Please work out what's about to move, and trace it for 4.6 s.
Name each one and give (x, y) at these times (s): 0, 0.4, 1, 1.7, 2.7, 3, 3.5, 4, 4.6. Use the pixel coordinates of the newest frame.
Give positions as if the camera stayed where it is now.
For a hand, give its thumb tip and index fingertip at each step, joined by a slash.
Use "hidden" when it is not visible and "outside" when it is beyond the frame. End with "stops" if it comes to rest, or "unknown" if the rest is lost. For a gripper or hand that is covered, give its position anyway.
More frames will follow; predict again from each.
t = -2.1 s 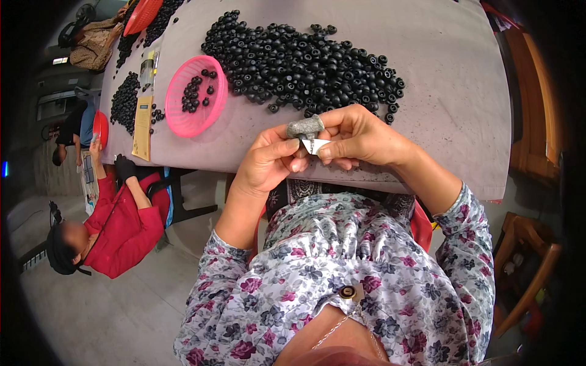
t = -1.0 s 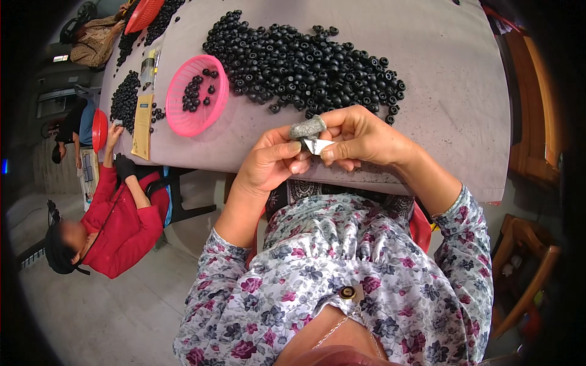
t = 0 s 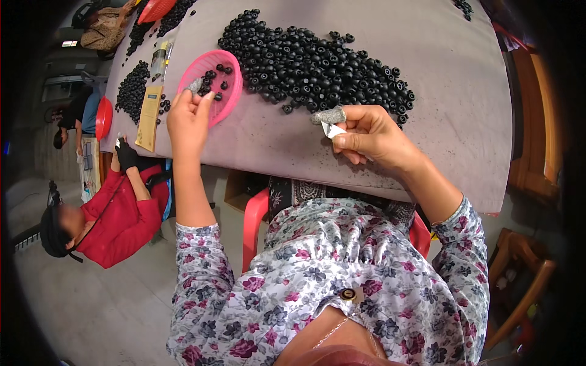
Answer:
small white-wrapped blade: (332, 131) (332, 131) (329, 143) (330, 140) (329, 141) (329, 141) (330, 141) (329, 138) (337, 121)
black bead: (287, 109) (296, 105) (313, 132) (316, 132) (316, 132) (317, 134) (316, 135) (317, 137) hidden
left hand: (209, 94)/(206, 97) (293, 111)/(281, 114) (302, 130)/(306, 136) (301, 128)/(313, 133) (302, 126)/(311, 136) (303, 126)/(312, 137) (302, 126)/(312, 136) (301, 130)/(313, 136) (278, 111)/(276, 103)
right hand: (332, 140)/(324, 133) (333, 141)/(325, 135) (333, 152)/(312, 124) (333, 149)/(317, 134) (331, 147)/(319, 139) (332, 146)/(319, 141) (331, 147)/(320, 140) (331, 145)/(318, 137) (338, 130)/(330, 125)

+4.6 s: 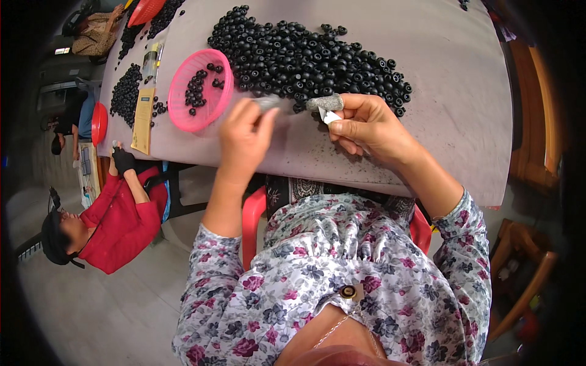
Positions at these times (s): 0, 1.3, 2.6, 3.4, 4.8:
small white-wrapped blade: (330, 116) (322, 135) (322, 138) (324, 125) (324, 127)
black bead: hidden (306, 123) (307, 127) (208, 101) hidden
left hand: (270, 108)/(267, 100) (293, 116)/(301, 128) (294, 121)/(304, 132) (202, 98)/(199, 101) (274, 108)/(260, 108)
right hand: (331, 125)/(322, 121) (324, 144)/(305, 119) (325, 145)/(311, 133) (325, 135)/(317, 132) (325, 136)/(317, 134)

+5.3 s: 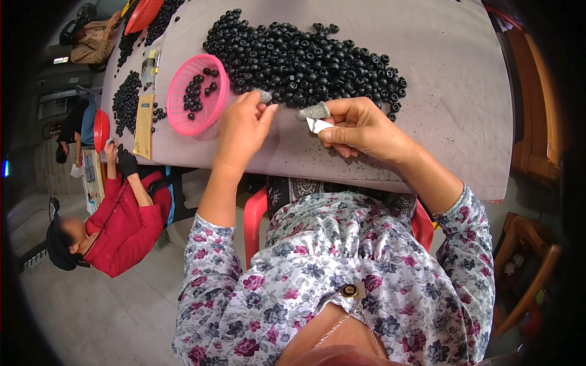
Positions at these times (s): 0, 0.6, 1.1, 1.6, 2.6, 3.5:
small white-wrapped blade: (319, 125) (317, 124) (320, 117) (316, 135) stops
black bead: hidden hidden (293, 108) (307, 121) (302, 124) (302, 126)
left hand: (275, 108)/(264, 107) (295, 121)/(288, 113) (290, 115)/(289, 113) (289, 114)/(305, 116) (288, 118)/(298, 127) (288, 123)/(302, 128)
right hand: (320, 135)/(309, 128) (319, 134)/(304, 116) (319, 128)/(303, 104) (317, 143)/(302, 123) (317, 145)/(301, 125) (319, 143)/(303, 131)

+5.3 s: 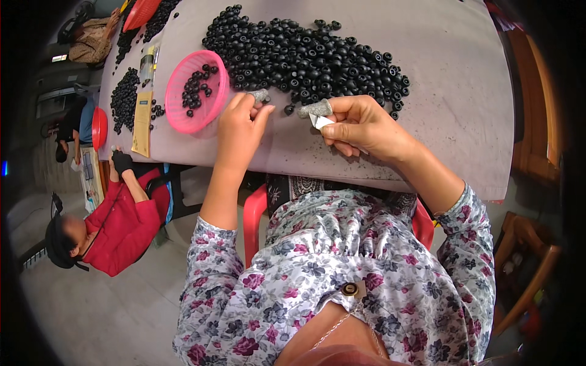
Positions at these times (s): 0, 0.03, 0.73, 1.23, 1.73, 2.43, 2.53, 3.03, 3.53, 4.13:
black bead: (266, 100) (265, 101) (304, 116) (304, 118) (305, 123) (305, 123) (302, 122) hidden hidden hidden
black bead: (289, 110) (289, 110) (289, 110) (289, 110) (289, 110) (289, 110) (289, 110) (289, 110) (289, 116) (308, 120)
left hand: (270, 107)/(259, 105) (269, 106)/(258, 103) (290, 110)/(305, 113) (290, 111)/(305, 118) (293, 114)/(312, 119) (293, 117)/(314, 119) (289, 119)/(310, 118) (244, 100)/(232, 108) (290, 121)/(276, 119) (293, 116)/(305, 120)
right hand: (322, 130)/(311, 126) (322, 129)/(311, 125) (321, 140)/(301, 114) (321, 142)/(300, 116) (322, 138)/(315, 137) (320, 128)/(312, 131) (319, 126)/(310, 127) (324, 120)/(316, 121) (322, 126)/(312, 123) (324, 141)/(303, 109)

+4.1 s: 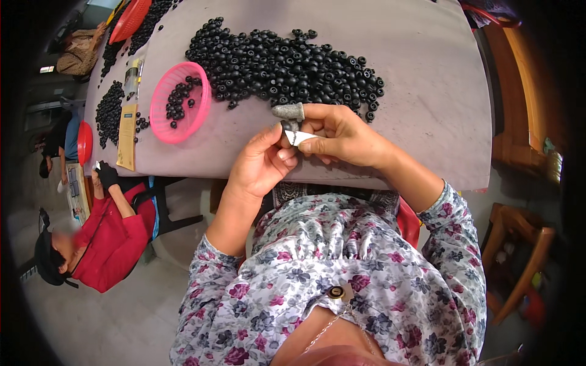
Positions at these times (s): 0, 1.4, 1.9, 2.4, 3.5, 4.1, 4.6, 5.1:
small white-wrapped blade: (299, 138) (313, 142) (312, 142) (315, 143) (313, 137) (317, 128) (316, 132) (315, 133)
black bead: (287, 126) (304, 135) (299, 133) (301, 133) (299, 142) hidden hidden hidden
left hand: (272, 124)/(285, 127) (291, 129)/(303, 132) (284, 131)/(298, 136) (288, 134)/(304, 135) (287, 142)/(307, 142) (214, 111)/(207, 116) (240, 109)/(228, 114) (243, 114)/(233, 115)
right hand: (302, 146)/(282, 116) (317, 150)/(301, 139) (316, 151)/(296, 136) (318, 153)/(297, 134) (316, 145)/(307, 146) (318, 136)/(305, 132) (318, 141)/(310, 140) (315, 141)/(306, 139)

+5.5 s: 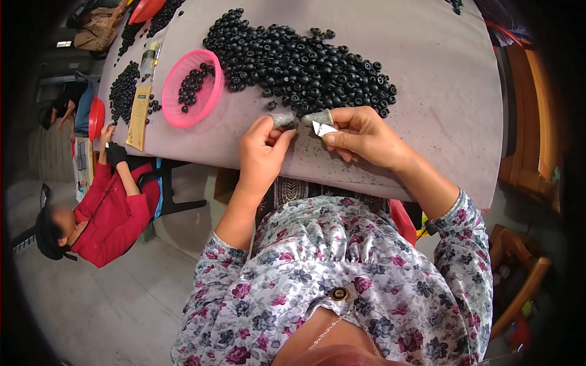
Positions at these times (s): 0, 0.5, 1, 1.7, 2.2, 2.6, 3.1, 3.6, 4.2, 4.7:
small white-wrapped blade: (323, 129) (324, 128) (323, 131) (320, 145) (323, 141) stops
black bead: (290, 126) (291, 130) (281, 134) (304, 134) (308, 130) (308, 131) (310, 133) (310, 133) (312, 137) (200, 94)
left hand: (290, 132)/(288, 127) (293, 135)/(288, 128) (284, 138)/(281, 129) (294, 135)/(301, 136) (295, 126)/(307, 136) (296, 124)/(311, 132) (296, 128)/(311, 135) (293, 128)/(312, 130) (299, 131)/(312, 139) (200, 98)/(199, 96)
right hand: (324, 136)/(321, 140) (325, 136)/(319, 137) (324, 141)/(310, 127) (322, 154)/(304, 129) (323, 149)/(310, 135) (324, 149)/(309, 132) (325, 148)/(314, 140) (325, 146)/(314, 138) (327, 149)/(314, 137) (325, 148)/(321, 148)

